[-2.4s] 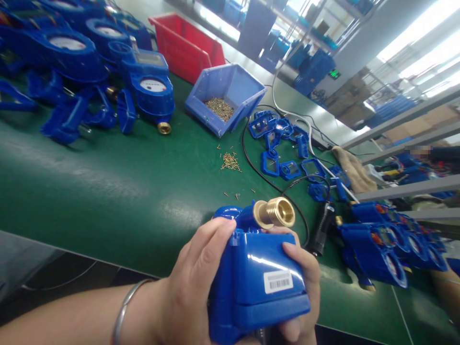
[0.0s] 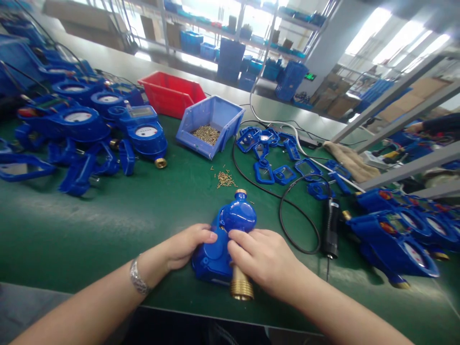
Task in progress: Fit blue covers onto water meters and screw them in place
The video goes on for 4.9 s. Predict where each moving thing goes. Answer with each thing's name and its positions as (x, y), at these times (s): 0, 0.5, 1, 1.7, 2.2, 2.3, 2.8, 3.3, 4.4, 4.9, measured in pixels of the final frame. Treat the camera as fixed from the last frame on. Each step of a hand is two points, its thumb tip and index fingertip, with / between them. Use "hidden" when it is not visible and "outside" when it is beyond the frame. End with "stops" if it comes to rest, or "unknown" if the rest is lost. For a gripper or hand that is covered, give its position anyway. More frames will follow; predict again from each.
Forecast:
blue water meter with brass fittings: (226, 244) (223, 236) (211, 221) (210, 218) (210, 218) (210, 218) (206, 211) (206, 211) (206, 211) (202, 208)
left hand: (222, 239)/(228, 239) (215, 231)/(222, 236) (206, 218)/(203, 221) (201, 217)/(202, 216) (202, 220)/(199, 217) (202, 220)/(199, 217) (198, 213)/(196, 211) (200, 211)/(200, 210) (198, 211)/(198, 209) (199, 211)/(202, 209)
right hand: (230, 253)/(232, 252) (223, 236)/(227, 238) (255, 197)/(253, 196) (225, 207)/(231, 207) (234, 207)/(237, 205) (238, 210)/(242, 210) (235, 206)/(230, 203) (231, 224)/(236, 224) (240, 201)/(240, 203) (197, 225)/(198, 230)

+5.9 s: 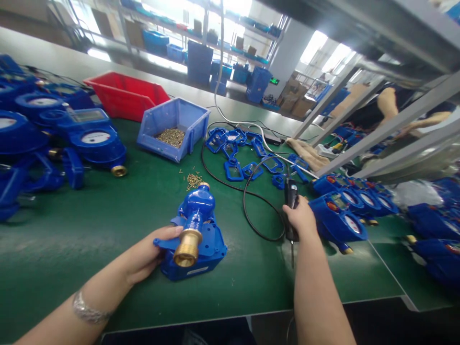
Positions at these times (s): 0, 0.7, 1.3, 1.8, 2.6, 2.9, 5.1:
black corded electric screwdriver: (291, 211) (279, 194) (254, 157) (244, 171) (262, 167) (301, 205) (218, 260)
left hand: (188, 230)/(193, 235) (188, 227)/(198, 227) (186, 227)/(198, 224) (187, 232)/(196, 222) (188, 236)/(198, 227) (187, 235)/(198, 227) (189, 231)/(195, 230)

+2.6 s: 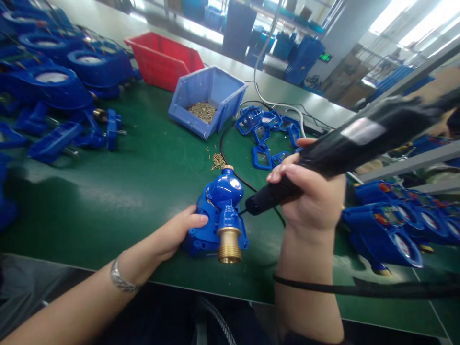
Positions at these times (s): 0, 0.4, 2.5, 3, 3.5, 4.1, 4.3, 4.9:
blue water meter with brass fittings: (220, 217) (220, 219) (214, 221) (230, 222) (236, 216) (237, 207) (237, 207) (236, 218)
black corded electric screwdriver: (338, 153) (398, 221) (242, 254) (269, 240) hidden (302, 185) (302, 186) (333, 193)
left hand: (212, 216)/(220, 209) (211, 215)/(220, 209) (212, 212)/(217, 212) (225, 214)/(231, 210) (235, 212)/(235, 209) (233, 210)/(229, 209) (232, 210)/(230, 209) (214, 168)/(213, 170)
right hand: (292, 168)/(305, 143) (359, 213)/(379, 177) (240, 284)/(216, 255) unknown

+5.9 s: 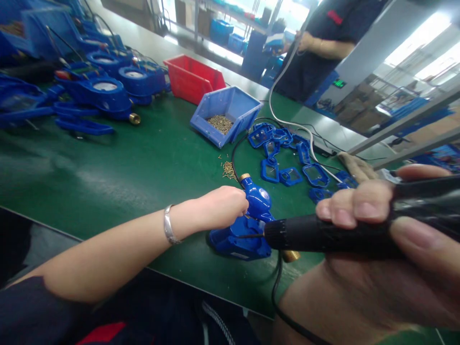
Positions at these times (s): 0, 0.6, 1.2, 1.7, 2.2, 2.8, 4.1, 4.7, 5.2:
blue water meter with brass fittings: (244, 224) (245, 221) (257, 172) (253, 184) (249, 194) (245, 230) (260, 220) (227, 221) (223, 217)
black corded electric screwdriver: (381, 222) (388, 164) hidden hidden (299, 179) (358, 231) (316, 236) stops
left hand: (240, 211)/(237, 220) (237, 215)/(228, 197) (110, 106)/(121, 150) outside (176, 153)/(190, 156) (213, 227)/(213, 207) (251, 231)/(257, 201) (235, 221)/(229, 213) (232, 212)/(218, 190)
right hand: (398, 223)/(412, 167) (317, 164)/(348, 155) unknown

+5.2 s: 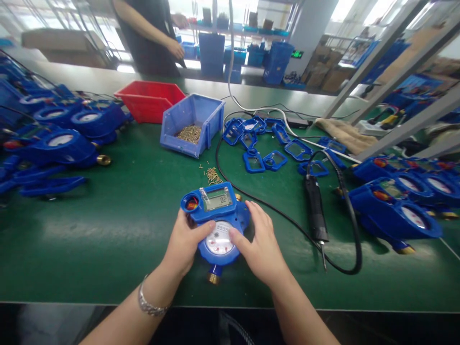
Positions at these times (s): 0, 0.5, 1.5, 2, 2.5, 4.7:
blue water meter with brass fittings: (217, 226) (230, 228) (231, 231) (230, 230) (228, 233) (222, 241)
left hand: (218, 220)/(203, 201) (223, 219)/(214, 193) (222, 277)/(233, 226) (224, 277)/(232, 229) (231, 277)/(227, 235) (219, 217)/(213, 198)

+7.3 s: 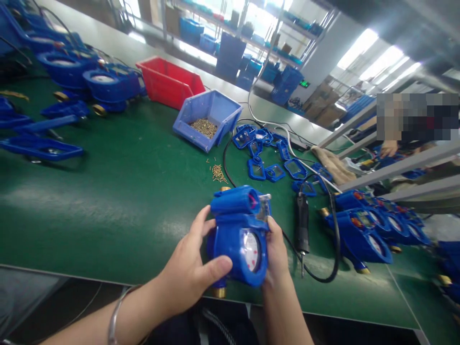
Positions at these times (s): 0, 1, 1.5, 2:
blue water meter with brass fittings: (239, 238) (229, 228) (225, 227) (223, 228)
left hand: (228, 253)/(210, 206) (215, 271)/(220, 223) (217, 271)/(227, 227) (220, 271)/(222, 229)
right hand: (262, 212)/(243, 209) (234, 215)/(252, 181) (242, 259)/(246, 229) (203, 259)/(229, 231)

